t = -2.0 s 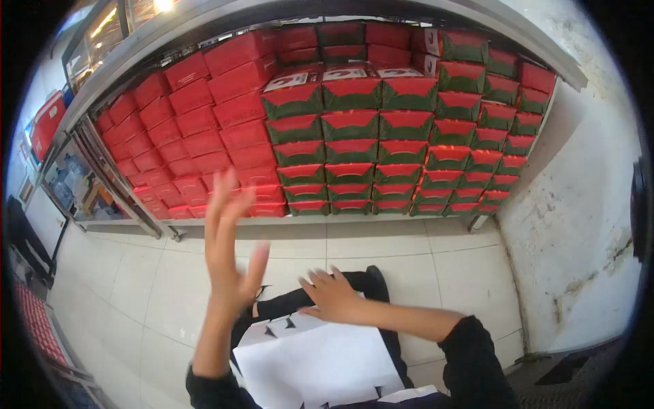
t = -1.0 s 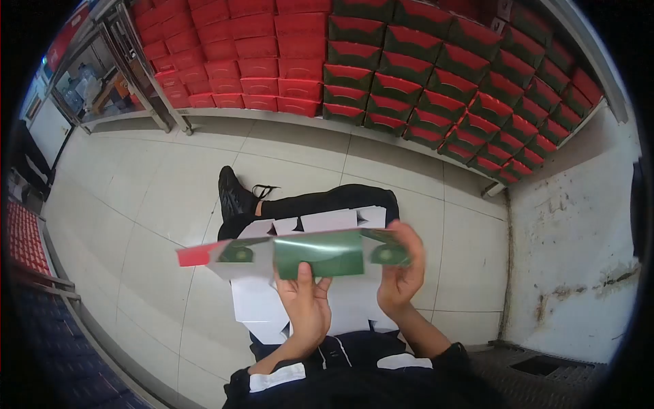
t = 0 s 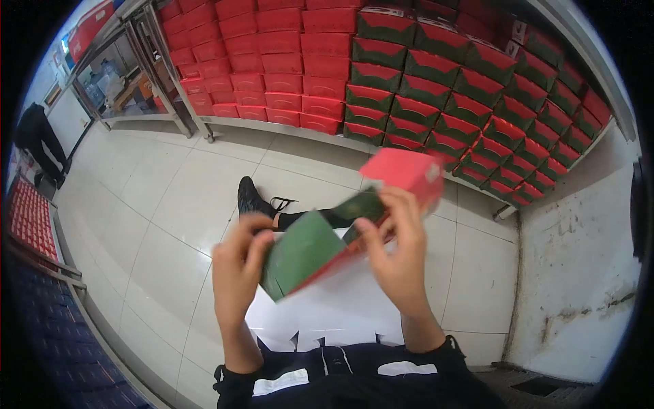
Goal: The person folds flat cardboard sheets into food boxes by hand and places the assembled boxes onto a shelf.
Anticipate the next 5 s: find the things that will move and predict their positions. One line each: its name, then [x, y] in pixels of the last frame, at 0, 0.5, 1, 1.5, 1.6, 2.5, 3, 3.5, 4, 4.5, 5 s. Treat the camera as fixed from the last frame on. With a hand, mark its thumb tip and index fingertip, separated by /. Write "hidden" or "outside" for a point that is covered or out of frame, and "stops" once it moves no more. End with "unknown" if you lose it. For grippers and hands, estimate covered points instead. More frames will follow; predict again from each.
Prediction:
red and green cardboard food box: [342, 230] [325, 214] [300, 231] [299, 234] [292, 231] [294, 229] [292, 234] [270, 198] [283, 211] [336, 234] [319, 276]
left hand: [284, 251]/[279, 215] [299, 272]/[317, 263] [308, 296]/[310, 282] [310, 296]/[312, 276] [314, 291]/[306, 272] [322, 263]/[321, 259] [331, 266]/[333, 263] [301, 276]/[279, 245] [282, 264]/[261, 248] [308, 276]/[307, 256] [271, 254]/[270, 248]
right hand: [360, 224]/[375, 198] [373, 241]/[370, 229] [343, 259]/[334, 248] [325, 274]/[320, 252] [326, 281]/[314, 237] [345, 272]/[347, 260] [354, 268]/[356, 261] [311, 309]/[311, 285] [341, 256]/[336, 235] [312, 261]/[317, 239] [382, 262]/[390, 253]

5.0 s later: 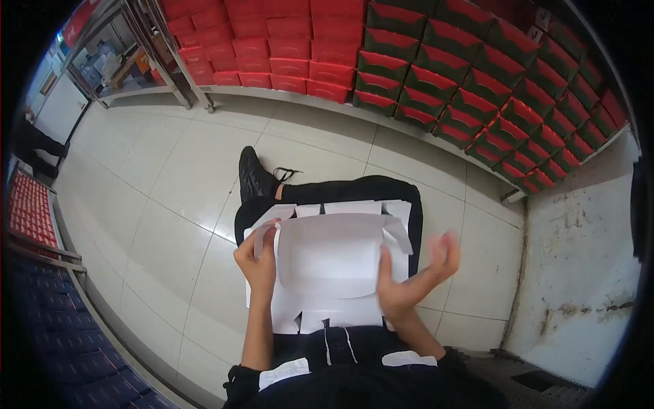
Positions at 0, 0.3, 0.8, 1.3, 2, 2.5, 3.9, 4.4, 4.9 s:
red and green cardboard food box: [329, 256] [329, 264] [333, 262] [331, 272] [336, 270] [338, 272] [358, 259] [358, 280] [355, 273]
left hand: [274, 230]/[273, 223] [283, 255]/[280, 239] [287, 266]/[275, 244] [273, 292]/[277, 251] [302, 295]/[334, 256] [294, 294]/[329, 259] [335, 293]/[354, 242] [351, 339]/[330, 274] [339, 331]/[322, 263]
right hand: [398, 242]/[408, 233] [382, 275]/[376, 254] [388, 278]/[385, 245] [365, 317]/[378, 262] [349, 305]/[333, 267] [358, 314]/[344, 292] [384, 299]/[380, 271] [367, 303]/[369, 282] [366, 305]/[360, 291]

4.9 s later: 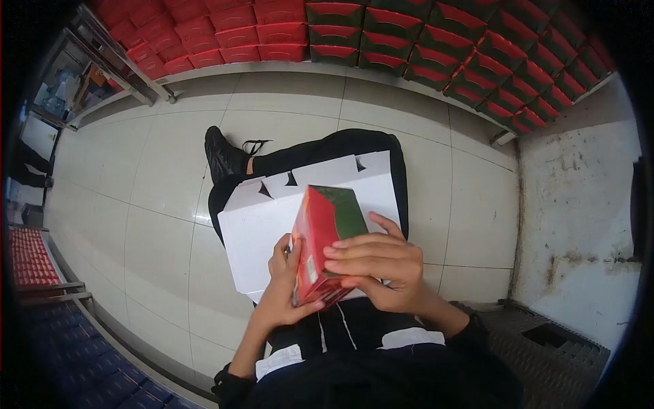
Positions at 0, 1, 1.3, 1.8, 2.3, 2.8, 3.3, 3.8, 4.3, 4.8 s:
red and green cardboard food box: [329, 243] [332, 291] [214, 222] [214, 256] [223, 249] [217, 224] [230, 222] [263, 217] [277, 215] [259, 219]
left hand: [325, 308]/[295, 236] [308, 329]/[319, 262] [210, 255]/[228, 208] [215, 281]/[249, 219] [257, 265]/[263, 206] [219, 248]/[234, 206] [217, 239]/[241, 213] [229, 226]/[283, 197] [240, 222]/[296, 196] [235, 243]/[267, 184]
right hand: [341, 281]/[331, 267] [334, 266]/[323, 259] [326, 240]/[324, 206] [282, 246]/[284, 226] [292, 221]/[302, 220] [288, 258]/[290, 183] [279, 273]/[270, 203] [294, 263]/[275, 210] [306, 261]/[292, 207] [318, 213]/[319, 187]

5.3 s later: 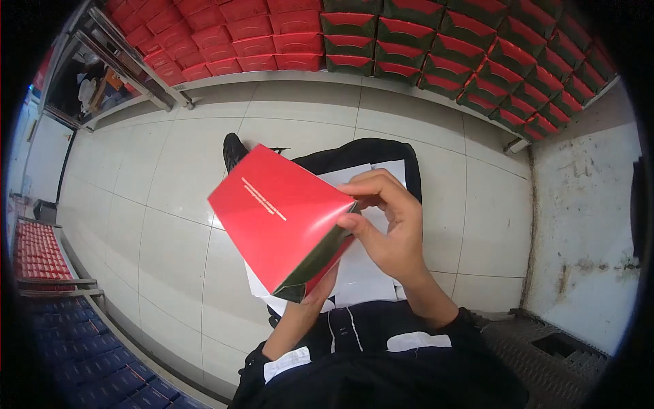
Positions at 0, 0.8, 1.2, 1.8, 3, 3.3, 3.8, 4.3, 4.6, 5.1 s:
red and green cardboard food box: [284, 220] [306, 215] [300, 217] [308, 221] [342, 175] [359, 175] [325, 99] outside hidden hidden
red and green cardboard food box: [353, 268] [353, 268] [353, 268] [353, 268] [353, 268] [353, 268] [353, 268] [353, 268] [353, 268] [320, 241]
left hand: [286, 250]/[303, 210] [263, 224]/[316, 201] [247, 231]/[292, 204] [255, 227]/[304, 199] [344, 225]/[276, 177] [336, 249]/[304, 173] [302, 184]/[308, 145] [303, 175]/[303, 144] [286, 199]/[289, 166] [262, 245]/[255, 226]
right hand: [334, 215]/[342, 196] [335, 248]/[321, 238] [313, 262]/[299, 251] [348, 244]/[333, 235] [346, 242]/[368, 173] [388, 169]/[391, 134] [385, 168]/[370, 151] unknown

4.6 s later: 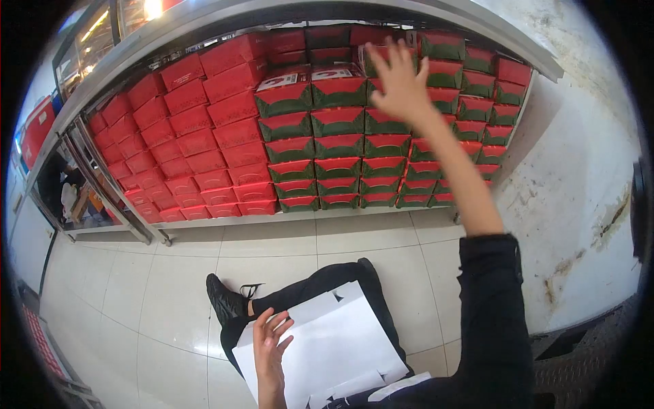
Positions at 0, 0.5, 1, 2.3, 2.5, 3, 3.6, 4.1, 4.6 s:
red and green cardboard food box: [325, 350] [304, 359] [286, 369] [208, 363] [250, 356] [229, 390] [228, 367] [222, 346] [224, 356]
left hand: [272, 336]/[268, 310] [260, 368]/[252, 355] [295, 353]/[289, 341] [268, 357]/[255, 339] [279, 379]/[271, 357] [289, 377]/[240, 357] [277, 374]/[271, 366] [237, 370]/[193, 344] [279, 345]/[281, 338]
right hand: [381, 85]/[370, 43] [318, 340]/[306, 317] [338, 349]/[332, 345] [294, 358]/[286, 350] [301, 334]/[294, 303] [311, 321]/[307, 314] [290, 354]/[271, 341] [310, 311]/[301, 274] [301, 332]/[294, 322]

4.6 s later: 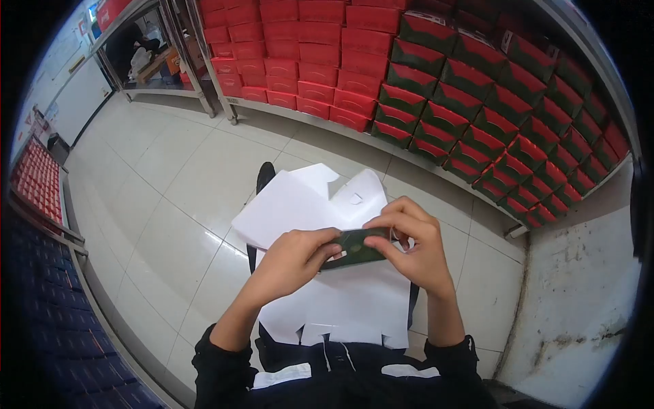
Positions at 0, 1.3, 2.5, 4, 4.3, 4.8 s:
red and green cardboard food box: [317, 217] [315, 191] [346, 268] [343, 287] stops
left hand: [332, 250]/[337, 244] [309, 242]/[283, 225] [288, 244]/[288, 235] [312, 321]/[296, 258] [309, 316]/[318, 276] [311, 316]/[322, 285]
right hand: [370, 243]/[372, 228] [398, 247]/[389, 226] [395, 264]/[404, 252] [365, 327]/[377, 276] [362, 324]/[363, 292] [368, 321]/[358, 301]

